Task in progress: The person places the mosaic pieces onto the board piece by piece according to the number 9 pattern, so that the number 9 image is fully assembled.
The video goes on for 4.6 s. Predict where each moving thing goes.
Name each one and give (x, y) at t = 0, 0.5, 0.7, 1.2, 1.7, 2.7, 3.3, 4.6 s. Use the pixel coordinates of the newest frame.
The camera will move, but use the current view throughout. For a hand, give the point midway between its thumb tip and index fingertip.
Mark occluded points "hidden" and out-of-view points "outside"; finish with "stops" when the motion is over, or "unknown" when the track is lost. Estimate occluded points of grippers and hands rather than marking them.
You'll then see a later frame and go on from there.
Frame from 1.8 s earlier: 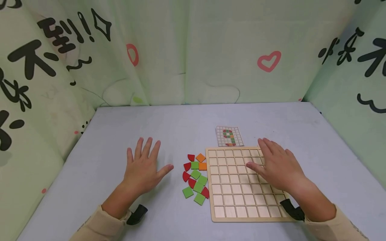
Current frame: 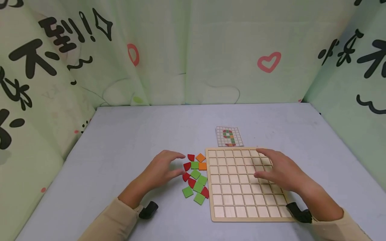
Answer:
left hand: (192, 164) (193, 162) (194, 161) (198, 160) (198, 159) (199, 160) (198, 157) (203, 155)
right hand: (261, 160) (260, 163) (260, 163) (264, 166) stops

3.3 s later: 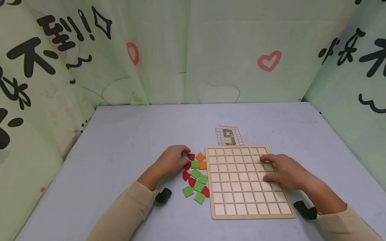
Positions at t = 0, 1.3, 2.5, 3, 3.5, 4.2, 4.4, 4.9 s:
left hand: (198, 156) (203, 155) (201, 153) (201, 152) (202, 152) stops

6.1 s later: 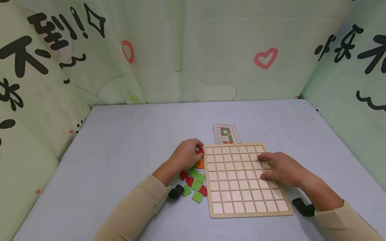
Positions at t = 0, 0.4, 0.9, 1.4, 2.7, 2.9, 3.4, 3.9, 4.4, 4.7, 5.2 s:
red quarter-circle mosaic piece: (201, 152) (206, 152) (212, 154) (215, 154) (223, 155) (225, 156) (227, 156) stops
left hand: (211, 150) (216, 151) (221, 152) (225, 153) (233, 154) stops

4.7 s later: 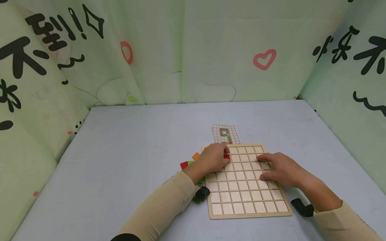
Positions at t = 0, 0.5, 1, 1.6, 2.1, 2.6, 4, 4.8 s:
left hand: (235, 156) (233, 156) (233, 156) (233, 157) (232, 157) (232, 157) (228, 155) (210, 154)

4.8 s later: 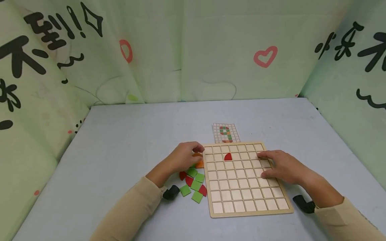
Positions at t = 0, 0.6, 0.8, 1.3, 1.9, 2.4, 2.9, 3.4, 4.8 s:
green square mosaic piece: hidden (192, 164) (192, 164) (192, 164) (192, 163) (192, 162) (192, 162) (192, 162) (200, 161)
left hand: (211, 154) (201, 157) (199, 157) (198, 159) (199, 161) (199, 161) (200, 161) (199, 161) (207, 159)

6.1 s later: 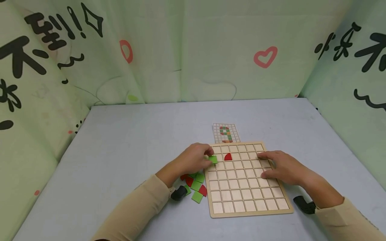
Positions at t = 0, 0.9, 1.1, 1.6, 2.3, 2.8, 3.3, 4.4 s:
green square mosaic piece: (213, 159) (223, 159) (225, 160) (229, 160) (233, 160) (234, 159) stops
left hand: (220, 158) (230, 158) (232, 158) (235, 158) (239, 157) (241, 156) stops

